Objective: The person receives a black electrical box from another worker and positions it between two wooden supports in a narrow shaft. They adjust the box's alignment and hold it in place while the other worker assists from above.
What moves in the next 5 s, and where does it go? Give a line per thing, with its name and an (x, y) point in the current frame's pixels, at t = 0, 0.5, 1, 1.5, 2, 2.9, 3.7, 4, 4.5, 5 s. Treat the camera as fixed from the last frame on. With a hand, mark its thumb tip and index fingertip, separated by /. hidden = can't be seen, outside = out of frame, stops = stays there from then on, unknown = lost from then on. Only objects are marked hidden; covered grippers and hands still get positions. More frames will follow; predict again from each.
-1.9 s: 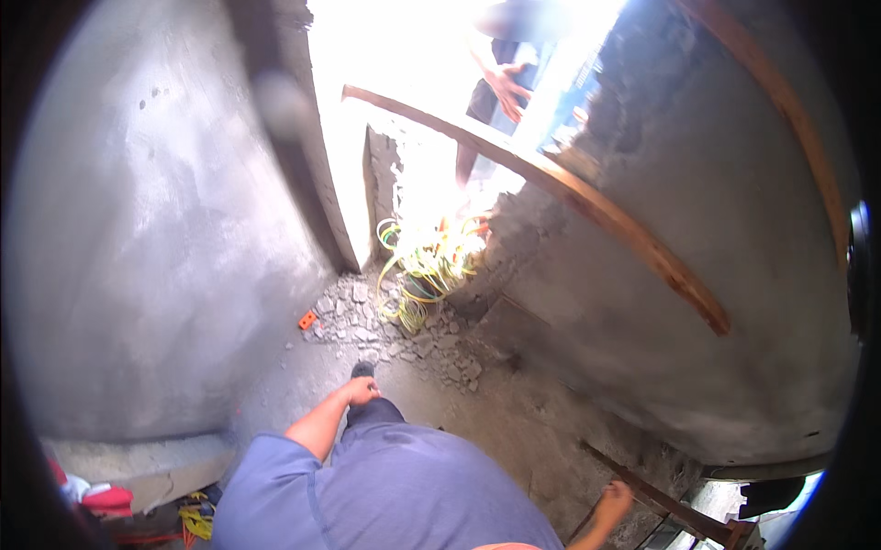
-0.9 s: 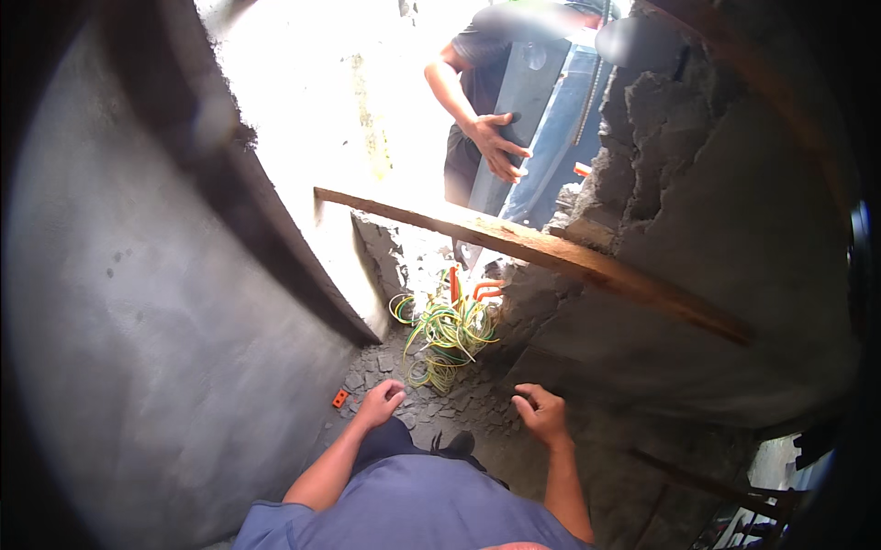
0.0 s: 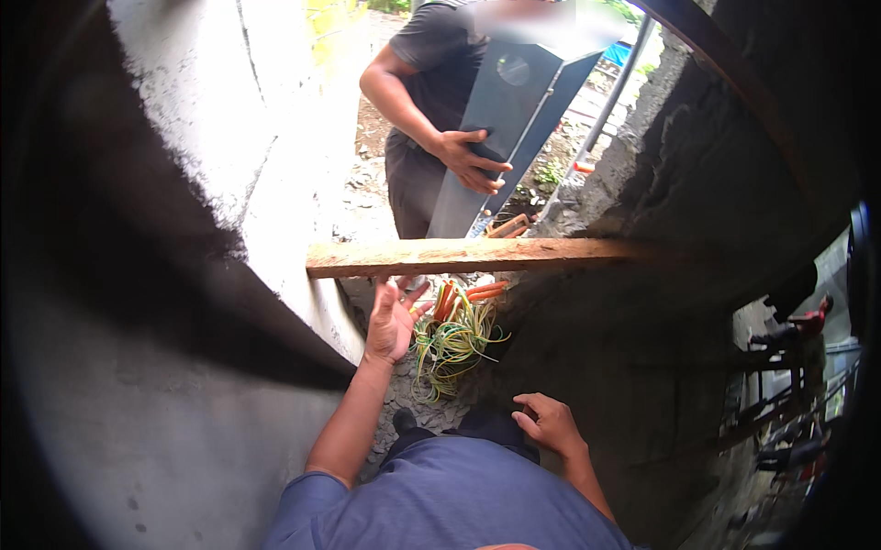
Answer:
left hand: (389, 289)/(395, 266) (423, 331)/(428, 326) (477, 345)/(481, 326) (465, 277)/(472, 253) (459, 350)/(467, 343) (427, 234)/(420, 217) (431, 239)/(421, 227) stops
right hand: (517, 417)/(518, 402) (503, 454)/(497, 444) (499, 439)/(503, 434) (504, 435)/(507, 424) (519, 408)/(521, 391) unknown

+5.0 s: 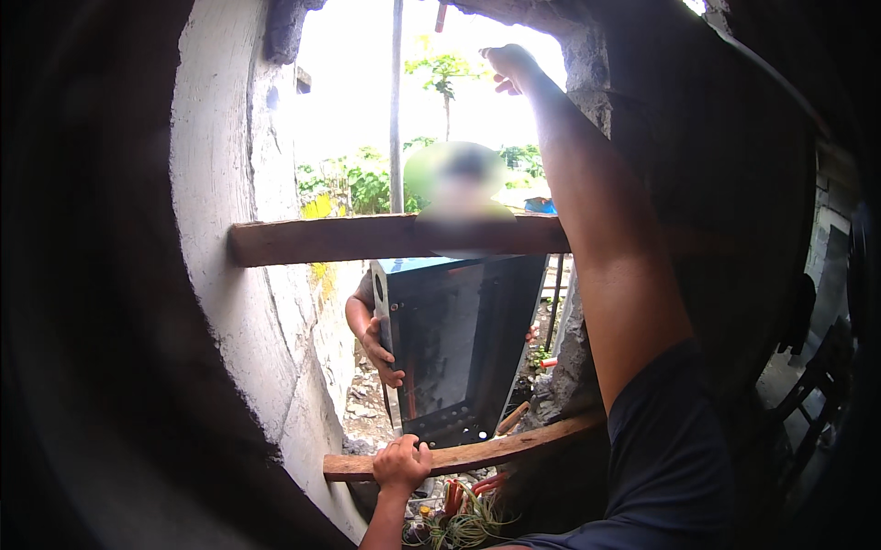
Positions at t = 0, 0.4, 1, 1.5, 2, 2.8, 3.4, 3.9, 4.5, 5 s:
left hand: (423, 446)/(415, 442) (423, 448)/(415, 442) (437, 45)/(435, 23) (440, 58)/(422, 43) (433, 39)/(413, 28) (448, 3)/(429, 9) (470, 32)/(455, 18) (536, 457)/(526, 420) (424, 535)/(427, 532) (404, 479)/(404, 473)
right hand: (478, 51)/(495, 57) (516, 60)/(530, 59) (594, 82)/(612, 60) (599, 91)/(613, 64) (608, 92)/(617, 69) (609, 96)/(616, 74) (613, 96)/(619, 77) (604, 102)/(613, 82) (587, 434)/(602, 402) (613, 447)/(617, 439)

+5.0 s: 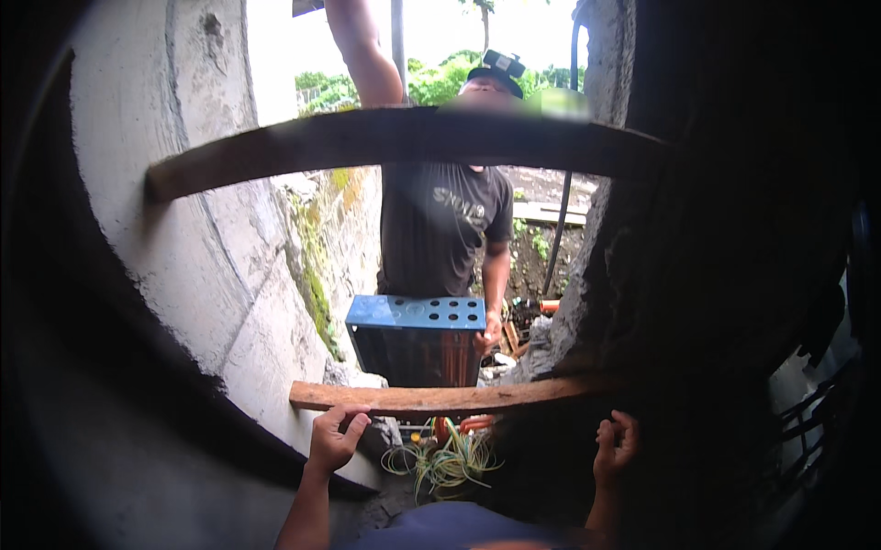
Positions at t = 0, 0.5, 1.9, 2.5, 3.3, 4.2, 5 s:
left hand: (364, 417)/(366, 410) (357, 359)/(353, 357) (528, 26)/(537, 23) (558, 7)/(574, 11) (566, 9)/(577, 26) (511, 246)/(510, 215) (392, 378)/(384, 374)
right hand: (602, 427)/(609, 417) (643, 360)/(658, 344) (694, 204)/(736, 186) (689, 203)/(733, 186) (689, 204)/(728, 185) (690, 195)/(732, 181) (542, 306)/(545, 284)

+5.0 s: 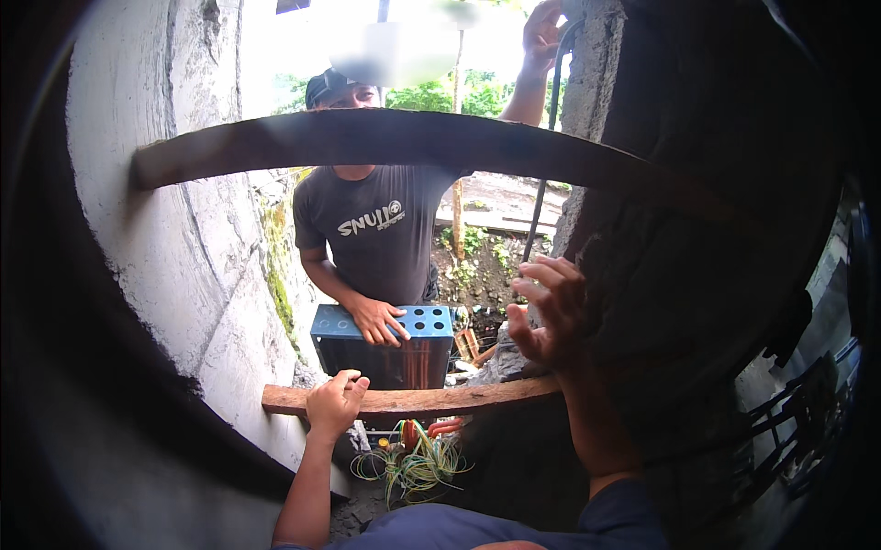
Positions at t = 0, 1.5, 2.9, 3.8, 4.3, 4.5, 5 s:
left hand: (365, 381)/(356, 377) (369, 387)/(358, 385) (284, 400)/(294, 391) (284, 400)/(295, 390) (283, 413)/(304, 399) (314, 444)/(334, 437) (353, 456)/(361, 454)
right hand: (516, 307)/(520, 286) (404, 390)/(412, 376) stops

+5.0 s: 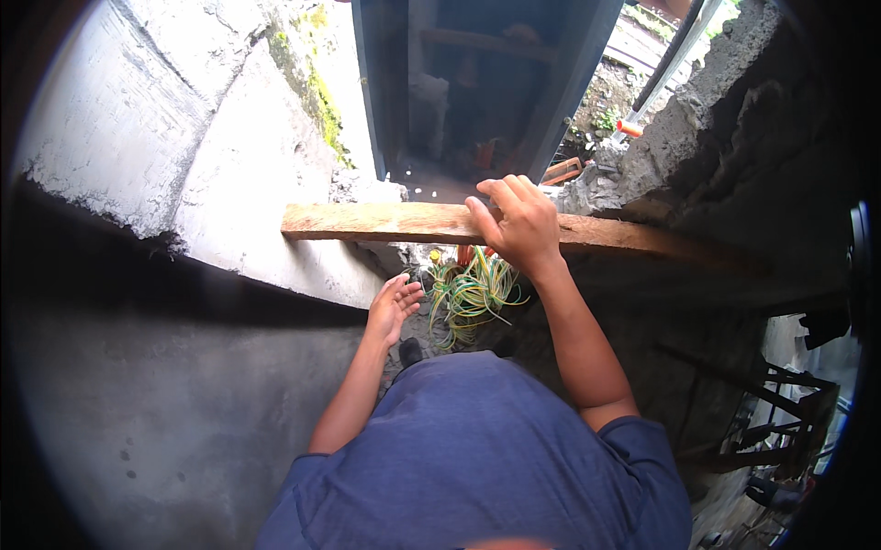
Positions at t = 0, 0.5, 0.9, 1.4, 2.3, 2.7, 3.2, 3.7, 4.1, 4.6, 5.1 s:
black metal electrical box: (475, 89) (475, 89) (475, 89) (475, 89) (475, 89) (475, 89) (475, 89) (475, 89) (475, 89) (469, 43) (463, 30)
left hand: (397, 280)/(407, 276) (436, 253)/(447, 255) (450, 174)/(457, 178) (456, 160)/(459, 160) (470, 230)/(468, 214) (478, 231)/(474, 214) (476, 224)/(474, 210) (479, 229)/(470, 204) (478, 227)/(477, 210) (479, 215)/(478, 204) (484, 208)/(475, 200)
right hand: (476, 202)/(486, 190) (504, 202)/(508, 198) (523, 202)/(525, 198) (553, 263)/(556, 255) (635, 234)/(664, 215) unknown

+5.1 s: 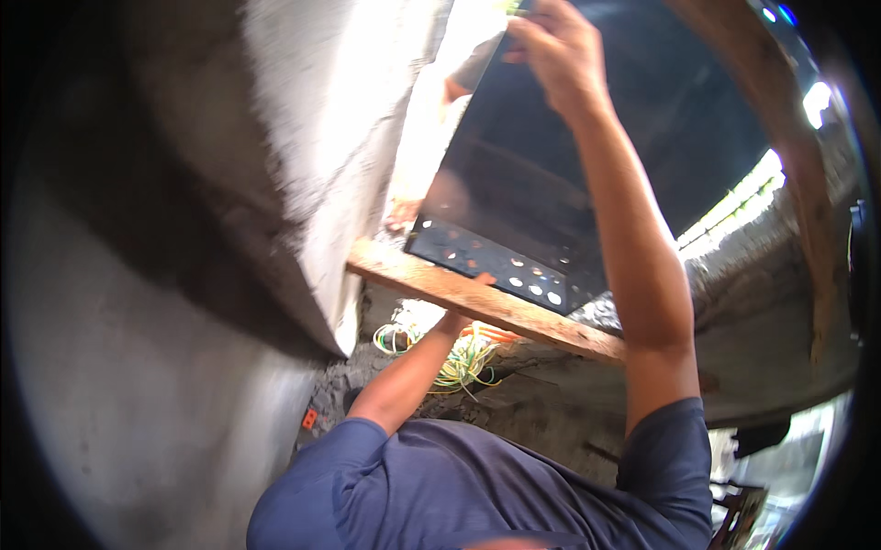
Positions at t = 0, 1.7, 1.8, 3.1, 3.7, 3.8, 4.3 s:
black metal electrical box: (571, 158) (576, 149) (573, 144) (584, 135) (595, 74) (589, 83) (605, 100)
left hand: (499, 296)/(492, 287) (498, 299)/(501, 291) (501, 298)/(503, 289) (458, 317)/(462, 301) (445, 286)/(449, 275) (440, 282)/(448, 274) (457, 290)/(461, 280)
right hand: (513, 21)/(517, 19) (546, 13)/(553, 8) (547, 13)/(554, 8) (454, 28)/(465, 27) (442, 80)/(466, 22) (478, 83)/(499, 36) (597, 172)/(598, 152)

